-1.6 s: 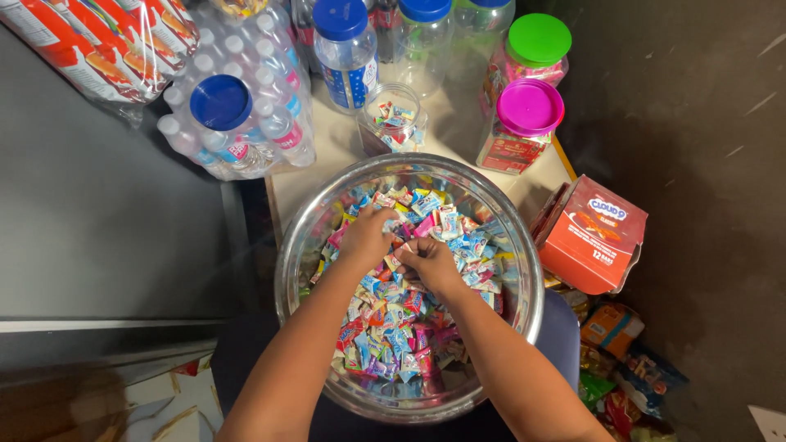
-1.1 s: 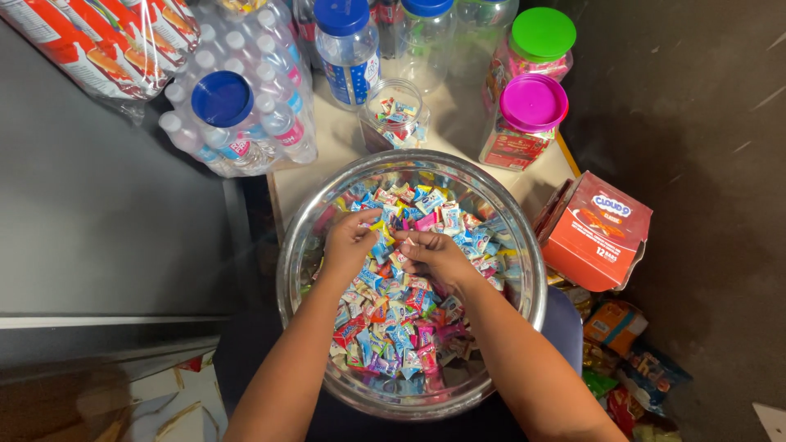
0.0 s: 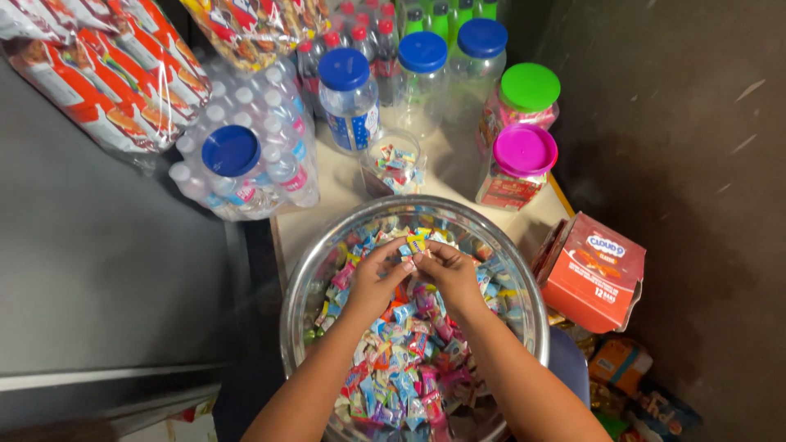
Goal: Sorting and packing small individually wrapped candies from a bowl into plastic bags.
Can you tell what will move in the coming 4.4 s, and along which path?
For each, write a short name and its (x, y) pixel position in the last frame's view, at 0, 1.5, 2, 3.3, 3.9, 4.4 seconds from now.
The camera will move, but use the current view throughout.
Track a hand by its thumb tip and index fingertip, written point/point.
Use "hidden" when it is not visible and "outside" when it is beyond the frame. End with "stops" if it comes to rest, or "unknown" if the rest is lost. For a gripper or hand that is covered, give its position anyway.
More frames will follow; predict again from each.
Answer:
small bunch of yellow, blue and pink wrapped candies: (415, 246) (393, 152) (393, 152) (393, 152) (393, 152) hidden
small bunch of blue and white wrapped candies: hidden (408, 254) (406, 271) (406, 271) (402, 197) (398, 160)
left hand: (409, 263)/(405, 240) (401, 270)/(400, 247) (397, 274)/(396, 264) (393, 277)/(387, 250) (392, 196)/(386, 187) (383, 156)/(379, 153)
right hand: (419, 256)/(415, 246) (425, 262)/(419, 259) (414, 279)/(409, 265) (416, 273)/(414, 263) (415, 195)/(413, 191) (409, 150)/(408, 152)

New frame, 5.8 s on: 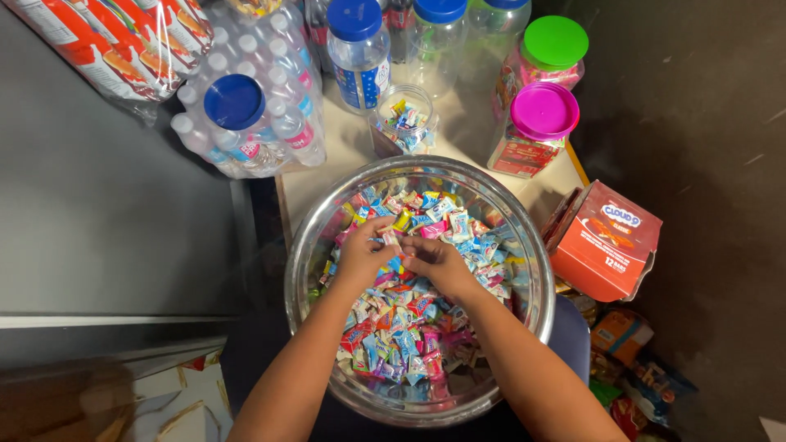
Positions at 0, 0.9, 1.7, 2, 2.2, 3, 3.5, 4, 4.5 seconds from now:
small bunch of blue, white and orange wrapped candies: (392, 239) (410, 240) (411, 240) (410, 241) (410, 238) (407, 117) (402, 125) hidden hidden
left hand: (396, 251)/(394, 221) (400, 248)/(399, 231) (391, 244)/(388, 239) (392, 244)/(391, 237) (391, 236)/(387, 229) (392, 127)/(385, 125) (384, 143)/(386, 133) (415, 244)/(417, 214) (400, 238)/(396, 230)
right hand: (406, 261)/(401, 240) (417, 242)/(416, 239) (418, 241)/(418, 235) (419, 242)/(421, 232) (420, 242)/(420, 233) (418, 121)/(416, 115) (425, 139)/(423, 130) (434, 233)/(430, 226) (421, 242)/(418, 236)

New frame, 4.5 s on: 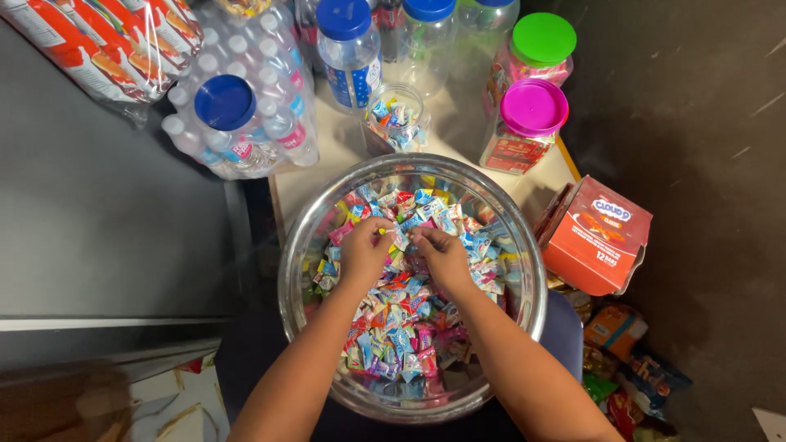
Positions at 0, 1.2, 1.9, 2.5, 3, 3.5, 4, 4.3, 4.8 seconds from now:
small bunch of yellow and white wrapped candies: (391, 233) (411, 234) (411, 229) (401, 137) (391, 121) hidden hidden hidden hidden
left hand: (394, 235)/(391, 227) (387, 234)/(381, 224) (397, 242)/(393, 225) (396, 151)/(392, 137) (381, 128)/(376, 114) (391, 192)/(393, 184) (402, 265)/(400, 251) (393, 244)/(392, 231) (396, 240)/(396, 227)
right hand: (416, 238)/(413, 232) (418, 235)/(416, 229) (415, 237)/(417, 231) (407, 146)/(407, 139) (404, 117)/(411, 107) (436, 177)/(432, 170) (419, 248)/(415, 238) (407, 252)/(405, 235) (404, 248)/(401, 235)

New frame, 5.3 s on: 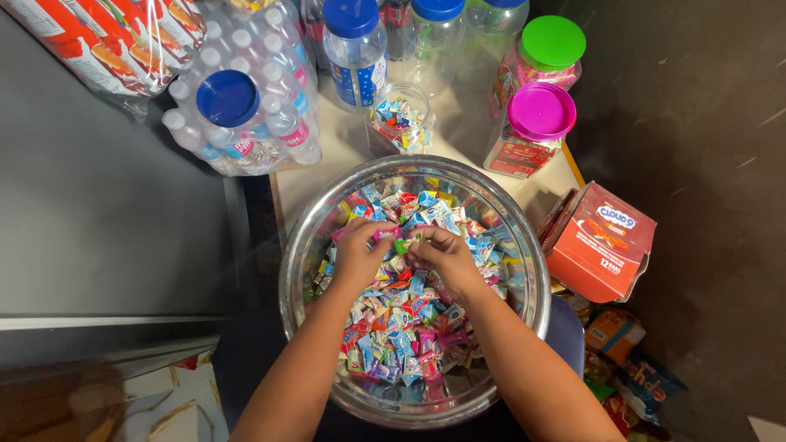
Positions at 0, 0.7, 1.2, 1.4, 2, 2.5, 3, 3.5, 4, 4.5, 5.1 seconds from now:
small bunch of green and pink wrapped candies: (398, 242) (411, 241) (411, 238) (412, 235) (418, 159) (401, 119) (390, 108) hidden hidden hidden hidden
left hand: (391, 237)/(390, 223) (402, 253)/(398, 252) (397, 238)/(395, 235) (399, 238)/(393, 238) (406, 175)/(408, 160) (387, 113)/(382, 98) (392, 161)/(396, 152) (393, 259)/(400, 242) (412, 265)/(400, 251) (403, 241)/(396, 234) (390, 278)/(399, 257)
right hand: (416, 244)/(413, 236) (426, 235)/(424, 227) (422, 239)/(417, 229) (415, 245)/(415, 228) (422, 170)/(418, 154) (414, 111)/(415, 98) (425, 160)/(417, 153) (415, 243)/(411, 234) (419, 236)/(415, 235) (418, 232)/(414, 225) (416, 241)/(414, 228)

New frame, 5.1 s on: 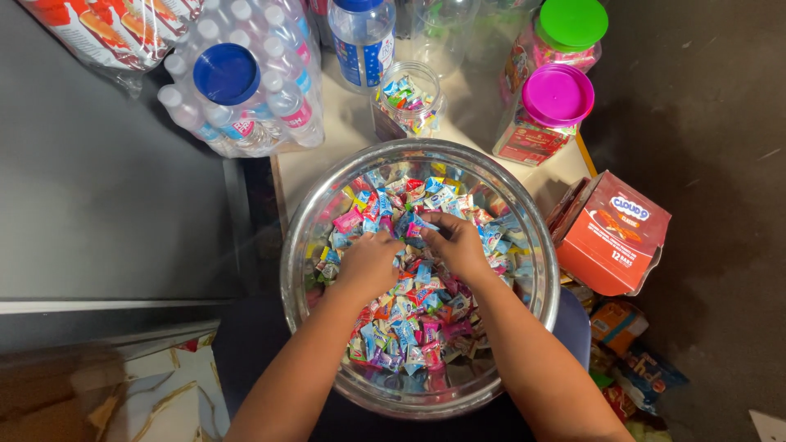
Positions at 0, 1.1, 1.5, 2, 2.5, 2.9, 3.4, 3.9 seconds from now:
small bunch of blue and magenta wrapped candies: (419, 227) (413, 226) (419, 196) (416, 98) (409, 97) hidden hidden hidden
left hand: (395, 270)/(405, 248) (405, 239)/(413, 219) (408, 205)/(409, 183) (403, 107)/(402, 94) (389, 92)/(387, 80) (384, 119)/(392, 106) (411, 241)/(408, 215) (409, 225)/(412, 217)
right hand: (423, 232)/(421, 219) (424, 226)/(423, 211) (429, 201)/(427, 185) (432, 94)/(435, 82) (429, 102)/(434, 87) (449, 129)/(448, 123) (430, 226)/(424, 222) (422, 230)/(423, 217)

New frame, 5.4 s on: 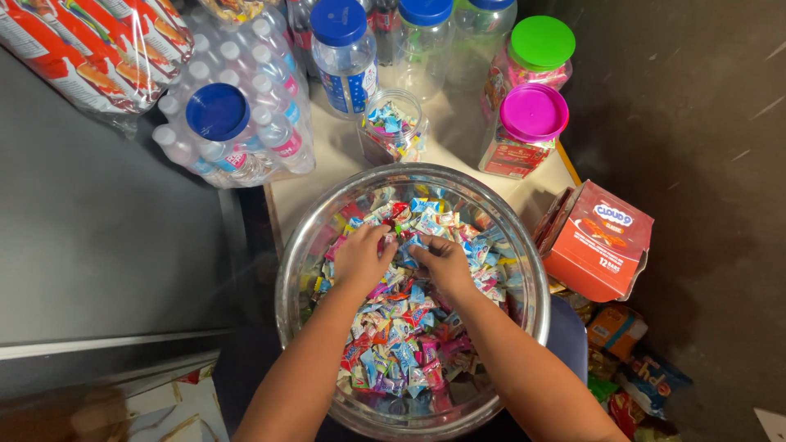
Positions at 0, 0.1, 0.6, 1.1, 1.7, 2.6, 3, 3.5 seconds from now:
small bunch of light blue wrapped candies: (414, 246) (410, 249) (409, 244) (412, 174) (393, 117) hidden hidden hidden
left hand: (395, 242)/(389, 231) (394, 253)/(385, 229) (396, 241)/(398, 224) (399, 187)/(396, 179) (380, 119)/(379, 107) (384, 258)/(387, 234) (381, 252)/(385, 238) (377, 244)/(380, 232)
right hand: (412, 248)/(413, 243) (413, 248)/(414, 245) (419, 246)/(415, 242) (423, 173)/(417, 169) (406, 113)/(408, 98) (408, 260)/(401, 250) (409, 267)/(404, 248) (412, 257)/(408, 253)

